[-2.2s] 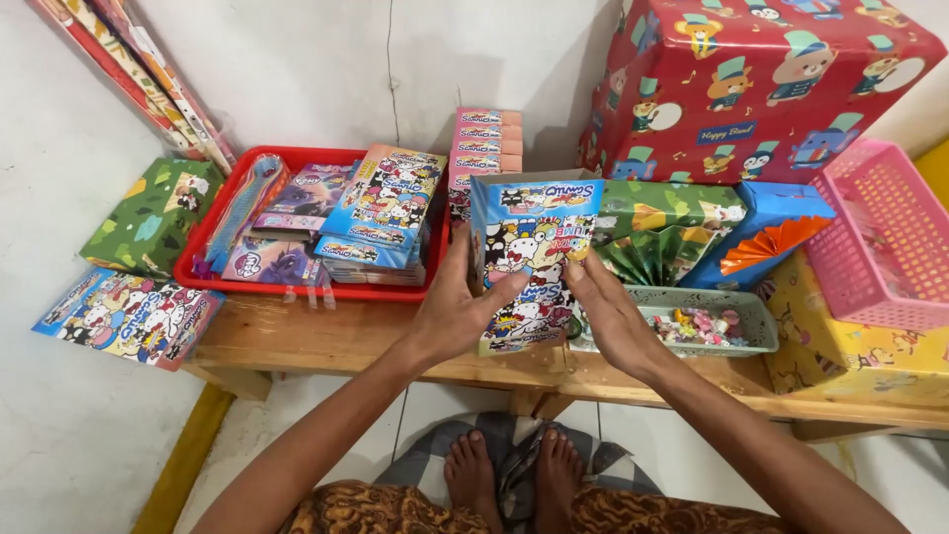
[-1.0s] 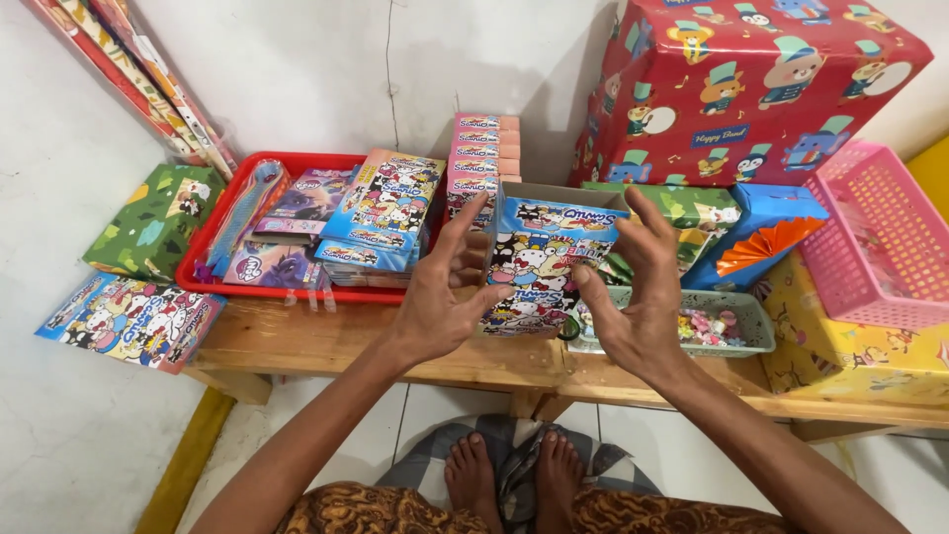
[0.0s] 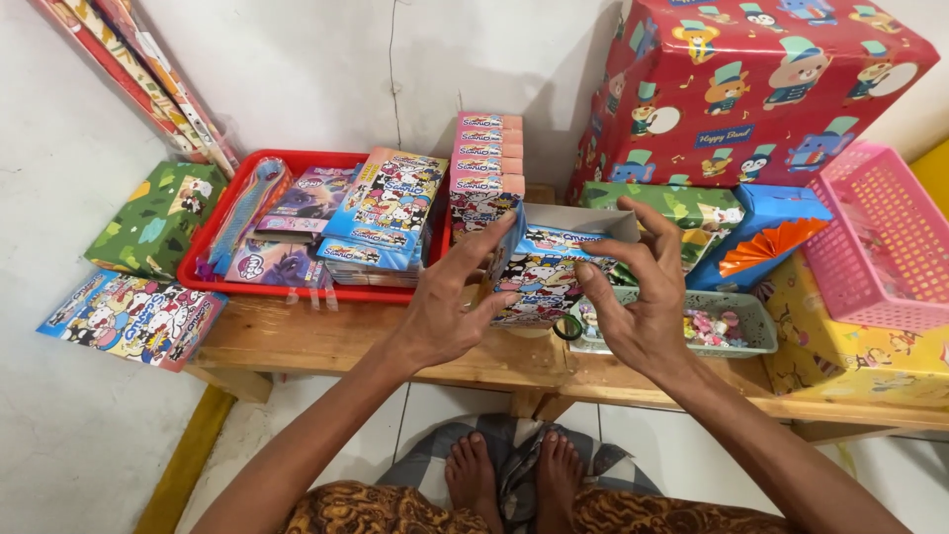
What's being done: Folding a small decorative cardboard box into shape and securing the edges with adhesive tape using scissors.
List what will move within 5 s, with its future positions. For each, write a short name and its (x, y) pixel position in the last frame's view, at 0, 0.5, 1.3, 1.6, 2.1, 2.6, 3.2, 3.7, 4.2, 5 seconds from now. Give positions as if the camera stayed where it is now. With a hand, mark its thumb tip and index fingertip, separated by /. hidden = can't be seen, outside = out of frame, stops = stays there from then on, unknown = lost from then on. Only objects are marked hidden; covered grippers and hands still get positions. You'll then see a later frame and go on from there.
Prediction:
left hand: (515, 296)/(514, 211) (513, 298)/(522, 233) (513, 296)/(539, 253) (514, 298)/(539, 256) (509, 295)/(527, 251) (494, 269)/(519, 260) (487, 272)/(500, 288) (492, 268)/(509, 275) (498, 274)/(474, 204) (477, 262)/(460, 196)
right hand: (585, 264)/(584, 245) (584, 267)/(585, 248) (582, 277)/(585, 231) (580, 281)/(586, 229) (588, 277)/(622, 219) (571, 291)/(586, 231) (591, 330)/(566, 237) (569, 288)/(570, 233) (578, 276)/(583, 220) (559, 300)/(579, 252)

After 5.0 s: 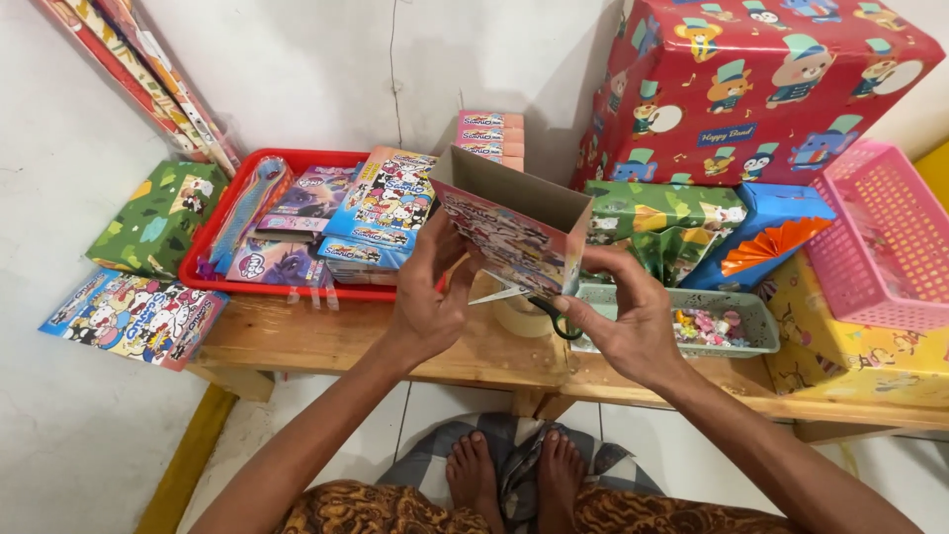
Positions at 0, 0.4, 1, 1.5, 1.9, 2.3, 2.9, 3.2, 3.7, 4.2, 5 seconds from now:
left hand: (474, 263)/(456, 198) (478, 273)/(458, 199) (509, 286)/(503, 254) (507, 291)/(478, 222) (500, 294)/(493, 240) (503, 302)/(524, 266) (502, 297)/(524, 263) (498, 293)/(514, 256) (502, 291)/(518, 257) (498, 293)/(512, 246) (505, 297)/(508, 232)
right hand: (557, 301)/(576, 253) (594, 267)/(606, 210) (614, 262)/(567, 221) (589, 284)/(590, 246) (598, 276)/(628, 241) (565, 299)/(588, 265) (571, 296)/(588, 287) (580, 285)/(645, 241) (595, 276)/(625, 280) (591, 284)/(621, 294) (593, 285)/(616, 298)

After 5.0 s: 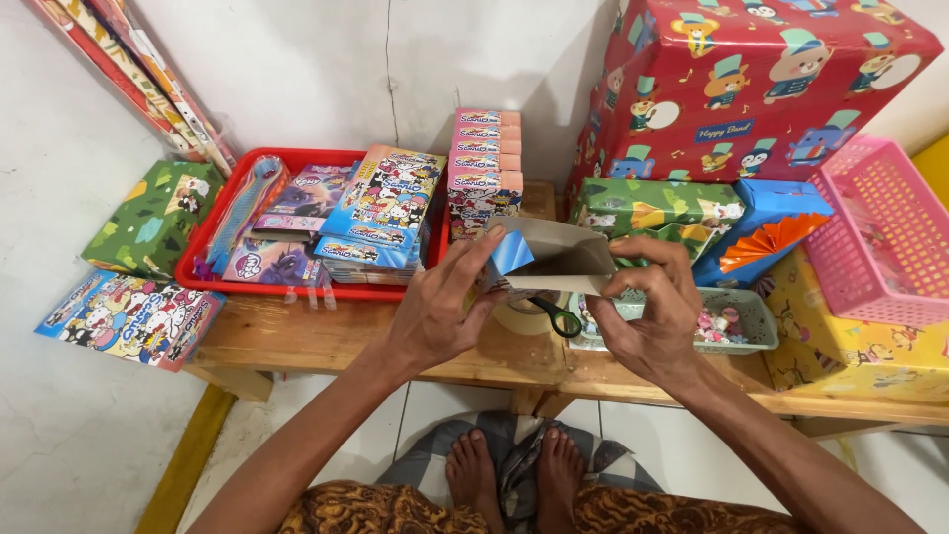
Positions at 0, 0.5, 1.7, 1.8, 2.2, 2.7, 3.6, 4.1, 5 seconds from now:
left hand: (503, 293)/(506, 227) (502, 293)/(510, 243) (496, 292)/(521, 272) (498, 294)/(521, 275) (498, 294)/(519, 274) (492, 298)/(526, 295) (515, 310)/(526, 267) (518, 312)/(528, 261) (514, 294)/(522, 254)
right hand: (592, 280)/(614, 294) (587, 277)/(604, 240) (609, 267)/(603, 261) (610, 268)/(601, 265) (607, 264)/(603, 271) (607, 260)/(617, 259) (571, 288)/(585, 267) (579, 284)/(579, 266) (578, 283)/(580, 267)

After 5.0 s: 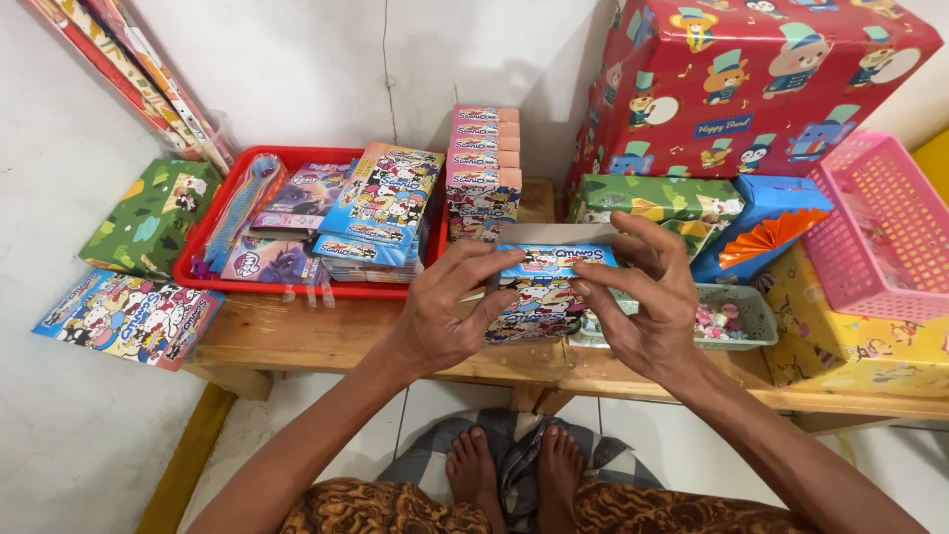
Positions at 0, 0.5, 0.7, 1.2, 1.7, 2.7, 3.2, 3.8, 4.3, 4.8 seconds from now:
left hand: (512, 292)/(520, 251) (515, 297)/(516, 253) (518, 298)/(519, 256) (515, 297)/(514, 268) (509, 294)/(500, 228) (507, 288)/(512, 258) (509, 297)/(533, 292) (522, 316)/(546, 308) (510, 327)/(489, 214) (531, 310)/(528, 260)
right hand: (576, 280)/(578, 264) (584, 274)/(589, 257) (588, 278)/(592, 260) (579, 283)/(584, 265) (578, 285)/(612, 267) (591, 271)/(590, 244) (576, 293)/(577, 278) (577, 301)/(568, 304) (588, 306)/(578, 310) (572, 312)/(576, 304)

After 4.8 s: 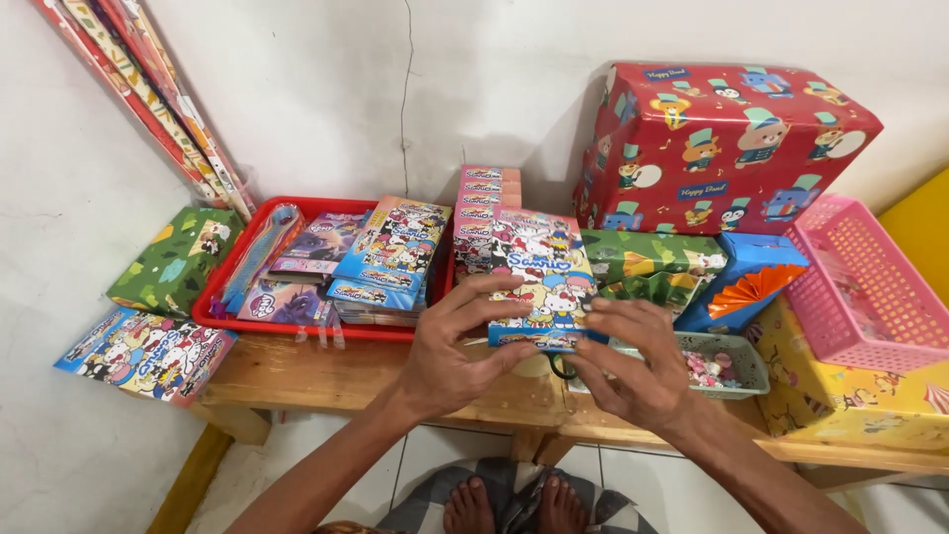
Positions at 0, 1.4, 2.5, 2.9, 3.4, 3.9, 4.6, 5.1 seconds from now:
left hand: (533, 350)/(531, 304) (523, 344)/(518, 308) (540, 362)/(530, 311) (532, 361)/(537, 314) (531, 346)/(535, 311) (522, 332)/(532, 308) (522, 342)/(535, 332) (527, 360)/(518, 279)
right hand: (571, 352)/(574, 345) (606, 319)/(592, 275) (574, 357)/(572, 355) (592, 352)/(589, 328) (595, 329)/(586, 313) (594, 326)/(587, 305) (593, 332)/(585, 317) (591, 384)/(567, 368)

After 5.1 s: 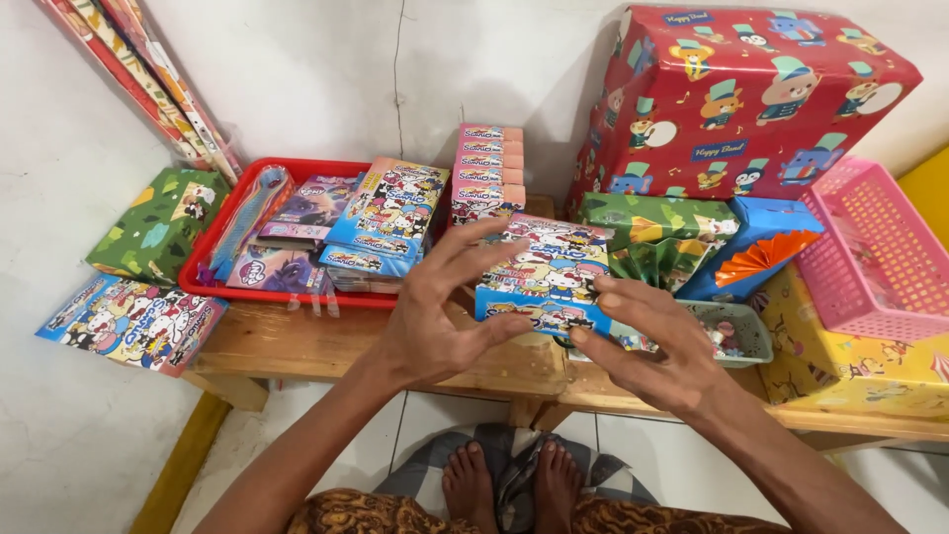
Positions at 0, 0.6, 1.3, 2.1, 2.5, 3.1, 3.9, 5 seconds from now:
left hand: (532, 331)/(524, 245) (529, 317)/(542, 298) (520, 288)/(498, 227) (440, 265)/(419, 234) (428, 264)/(408, 234) (431, 270)/(406, 229) (456, 172)/(444, 169) (518, 339)/(521, 325)
right hand: (600, 357)/(574, 340) (603, 287)/(587, 226) (566, 287)/(573, 242) (548, 324)/(542, 300) (539, 332)/(533, 292) (529, 338)/(532, 298) (533, 340)/(535, 301) (565, 332)/(551, 282)

